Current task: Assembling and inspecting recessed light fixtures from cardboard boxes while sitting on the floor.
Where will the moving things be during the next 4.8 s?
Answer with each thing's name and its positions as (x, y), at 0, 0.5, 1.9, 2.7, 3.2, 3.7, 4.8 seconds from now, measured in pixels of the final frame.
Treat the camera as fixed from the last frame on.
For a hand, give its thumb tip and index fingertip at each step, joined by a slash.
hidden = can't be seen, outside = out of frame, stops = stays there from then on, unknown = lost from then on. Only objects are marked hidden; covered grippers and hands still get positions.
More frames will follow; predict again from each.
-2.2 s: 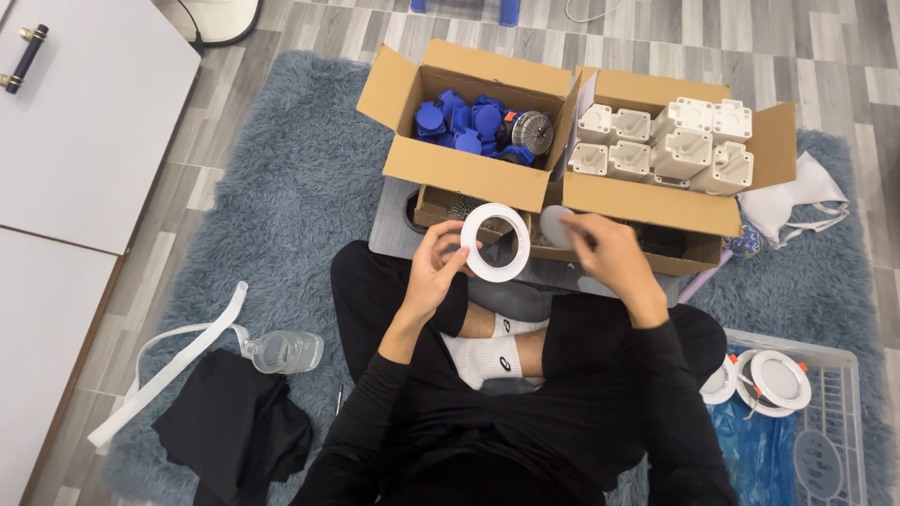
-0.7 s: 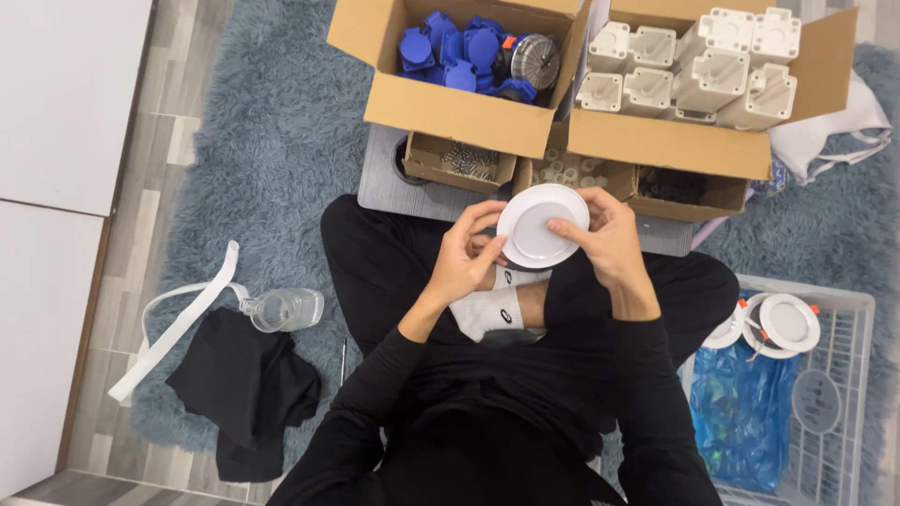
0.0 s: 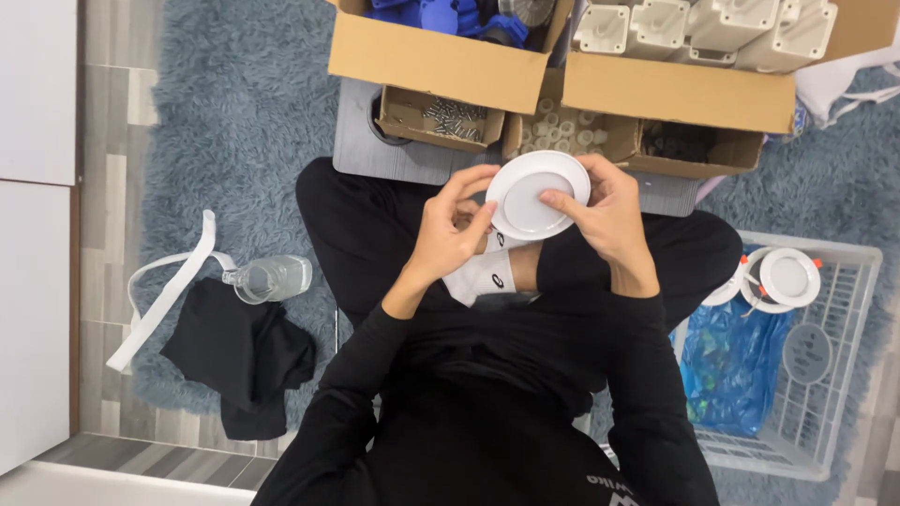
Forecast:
white downlight trim ring: (539, 195) (523, 202) (563, 111) stops
frosted diffuser disc: (537, 201) (523, 206) (557, 113) (564, 114) (568, 94) hidden hidden
finned metal lamp body with orange clips: (527, 8) (527, 8) outside (537, 59) (558, 112) (573, 96) (581, 87)
left hand: (491, 205)/(494, 168) (507, 211)/(499, 170) (531, 36)/outside (546, 68)/outside (537, 109)/(547, 74) (550, 114)/(552, 50) (564, 99)/(569, 58)
right hand: (536, 200)/(556, 167) (529, 205)/(543, 167) (590, 105)/(611, 82) (545, 139)/(588, 71) (557, 143)/(584, 106) (594, 124)/(607, 80) (601, 97)/(616, 66)

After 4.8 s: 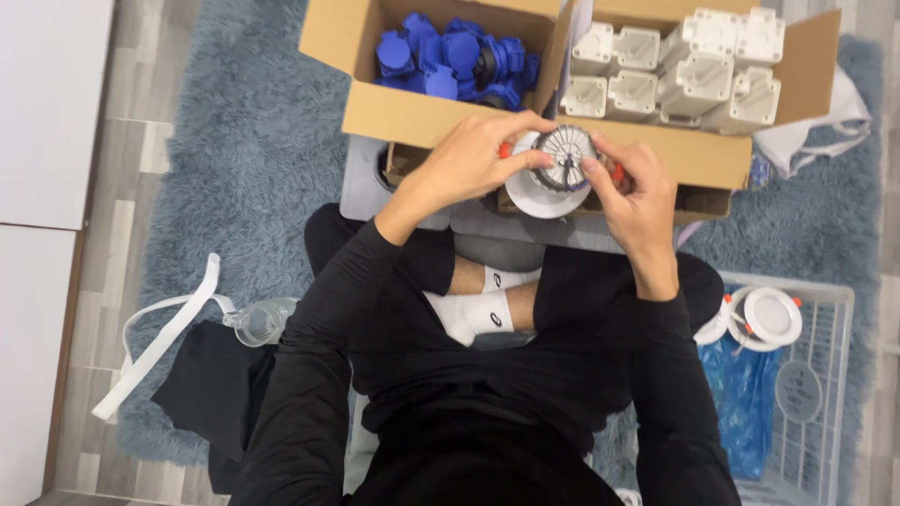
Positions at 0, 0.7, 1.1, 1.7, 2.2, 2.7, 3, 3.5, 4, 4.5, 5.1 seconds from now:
white downlight trim ring: (547, 176) (550, 161) (548, 162) (559, 171) (556, 168) (566, 181) (563, 249) (531, 288) (527, 303) (550, 333) (534, 308)
finned metal lamp body with orange clips: (564, 157) (551, 164) (550, 163) (559, 170) (567, 171) (579, 179) (553, 234) (521, 279) (513, 296) (532, 323) (521, 298)
left hand: (549, 162)/(553, 127) (538, 172)/(534, 145) (537, 170)/(535, 143) (544, 190)/(576, 141) (563, 204)/(589, 145) (568, 210)/(591, 158) (563, 259)/(588, 202) (522, 289)/(546, 247) (517, 308)/(534, 267) (541, 339)/(549, 292) (528, 302)/(531, 256)
right hand: (582, 158)/(594, 133) (566, 175)/(574, 151) (566, 172)/(573, 151) (566, 173)/(578, 153) (567, 175)/(596, 157) (569, 185)/(608, 158) (536, 286)/(599, 186) (500, 333)/(559, 222) (502, 337)/(549, 240) (543, 352)/(562, 259) (558, 316)/(559, 247)

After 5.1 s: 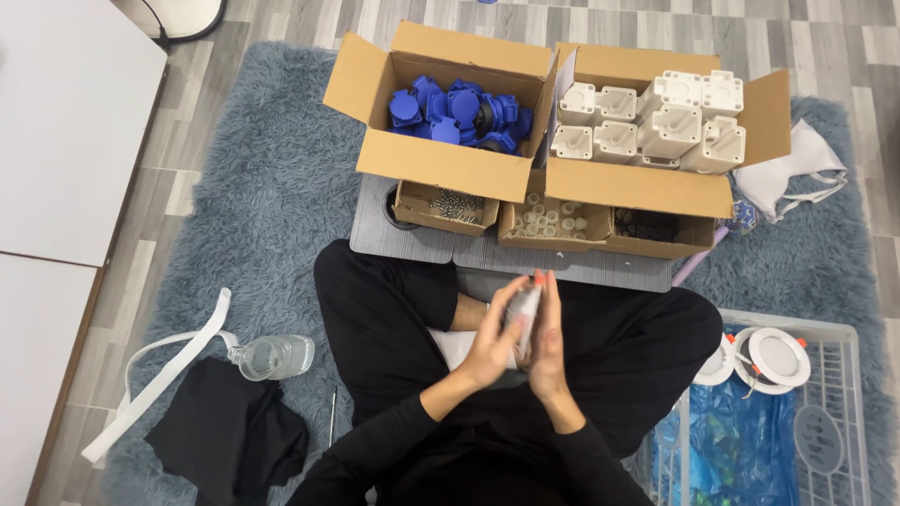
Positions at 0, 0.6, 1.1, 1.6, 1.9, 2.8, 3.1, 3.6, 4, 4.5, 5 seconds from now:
white downlight trim ring: (530, 320) (623, 324) (849, 408) (723, 371) (711, 361) (703, 356) stops
frosted diffuser disc: hidden (623, 323) (849, 408) (723, 371) (709, 360) (702, 356) stops
finned metal lamp body with orange clips: (519, 318) (623, 327) (852, 412) hidden hidden hidden hidden hidden hidden hidden hidden
blue flip-lid socket: hidden hidden hidden hidden hidden hidden (454, 95) (468, 264) (482, 256) (518, 262) (509, 262)
left hand: (526, 321)/(527, 279) (537, 340)/(546, 311) (541, 409)/(552, 387) (530, 390)/(540, 367) (513, 267)/(523, 247) (454, 105)/(462, 75) (461, 105)/(466, 76) (463, 275)/(485, 258) (487, 270)/(502, 255) (514, 275)/(533, 267) (505, 278)/(509, 276)
right hand: (553, 331)/(552, 273) (636, 332)/(647, 317) (837, 428)/(829, 414) (723, 382)/(728, 372) (719, 371)/(721, 374) (638, 308)/(668, 298) (656, 295)/(674, 283) (632, 226)/(624, 222) (619, 214)/(628, 227) (614, 215)/(630, 228) (618, 219)/(641, 233)

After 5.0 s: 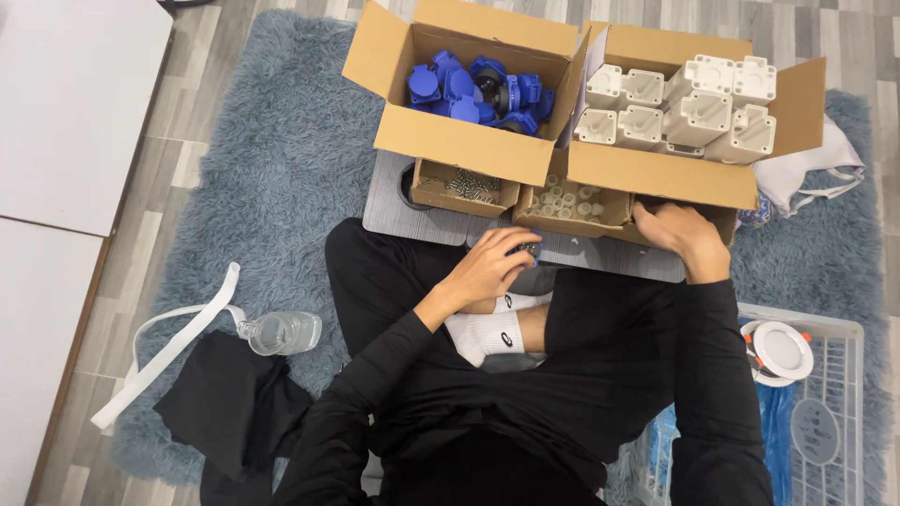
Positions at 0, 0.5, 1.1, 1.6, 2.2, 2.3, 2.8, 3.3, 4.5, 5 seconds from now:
black rubber gasket: hidden (659, 212) (677, 261) (546, 279) (538, 290) (537, 281) (538, 268) (530, 247) (527, 254) (527, 258)
left hand: (521, 268)/(525, 266) (526, 270)/(523, 262) (524, 270)/(522, 258) (533, 285)/(538, 280) (522, 283)/(526, 278) (525, 286)/(529, 275) (521, 280)/(528, 277) (517, 257)/(521, 256) (513, 263)/(514, 265) (521, 275)/(515, 261)
right hand: (638, 211)/(659, 225) (665, 216)/(670, 214) (671, 264)/(675, 253) (557, 286)/(558, 278) (560, 294)/(559, 286) (558, 294)/(556, 287) (553, 283)/(554, 278) (541, 256)/(540, 253) (541, 268)/(539, 267) (539, 272)/(536, 270)

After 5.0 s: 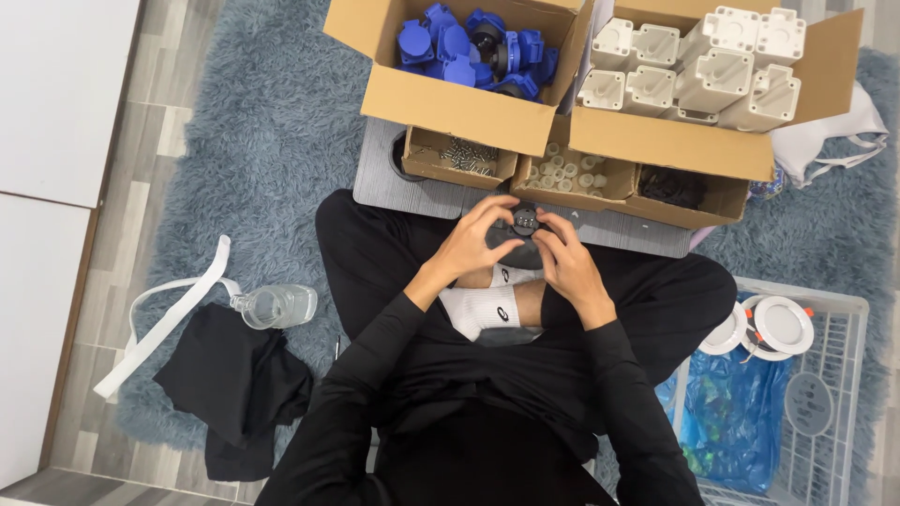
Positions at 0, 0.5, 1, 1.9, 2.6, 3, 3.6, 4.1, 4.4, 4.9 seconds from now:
blue flip-lid socket: (525, 221) (521, 220) (524, 221) (489, 249) (475, 240) (504, 281) (502, 278) (445, 255) (436, 259) (455, 283)
black rubber gasket: (525, 222) (521, 221) (524, 222) (489, 249) (475, 239) hidden hidden hidden hidden hidden
white plastic socket housing: (716, 80) hidden hidden (740, 68) (566, 237) (511, 288) (510, 283) (466, 257) (460, 254) (477, 276)
left hand: (518, 239)/(511, 225) (520, 241)/(511, 202) (525, 242)/(512, 203) (500, 278)/(486, 227) (478, 251)/(472, 210) (506, 302)/(503, 265) (506, 309)/(507, 266) (474, 266)/(472, 229) (465, 265)/(462, 223) (484, 307)/(482, 246)
right hand: (537, 237)/(534, 235) (535, 239)/(533, 234) (534, 237)/(533, 234) (716, 59)/(742, 65) (554, 248)/(600, 217) (493, 308)/(513, 255) (499, 293)/(516, 255) (502, 252)/(512, 206) (537, 167)/(542, 174) (539, 157)/(546, 174)

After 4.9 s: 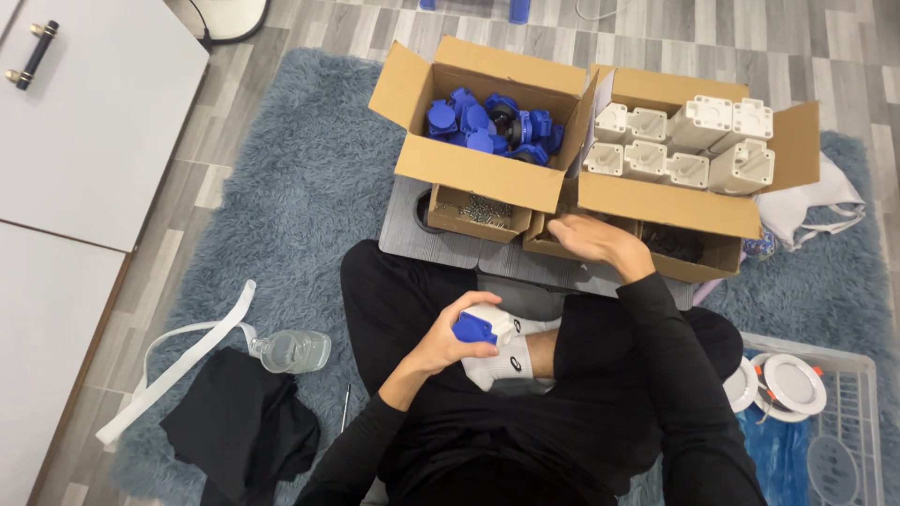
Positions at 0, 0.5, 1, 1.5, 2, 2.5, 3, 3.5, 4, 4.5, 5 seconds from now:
blue flip-lid socket: (472, 329) (473, 316) (474, 311) (486, 318) (499, 330) (524, 356) (517, 285) (529, 266) stops
white plastic socket housing: (492, 325) (492, 317) (496, 314) (502, 318) (517, 329) (525, 337) (525, 295) (529, 274) stops
small translucent grommet: hidden (580, 228) (545, 316) (523, 328) (531, 339) hidden hidden hidden hidden hidden hidden
left hand: (499, 353)/(496, 297) (500, 332)/(495, 296) (493, 307)/(498, 291) (509, 327)/(504, 299) (527, 350)/(518, 314) (545, 375)/(533, 328) (542, 315)/(526, 267) (539, 291)/(517, 247) (370, 286)/(357, 277) (350, 346)/(345, 338) (372, 373)/(364, 348)
right hand: (546, 220)/(551, 236) (575, 242)/(573, 225) (538, 322)/(545, 307) (524, 334)/(523, 323) (531, 346)/(533, 338) (542, 339)/(541, 349) (549, 313)/(536, 310) (530, 318)/(521, 325) (520, 330)/(514, 333) (516, 337)/(513, 337) (513, 340)/(511, 340)

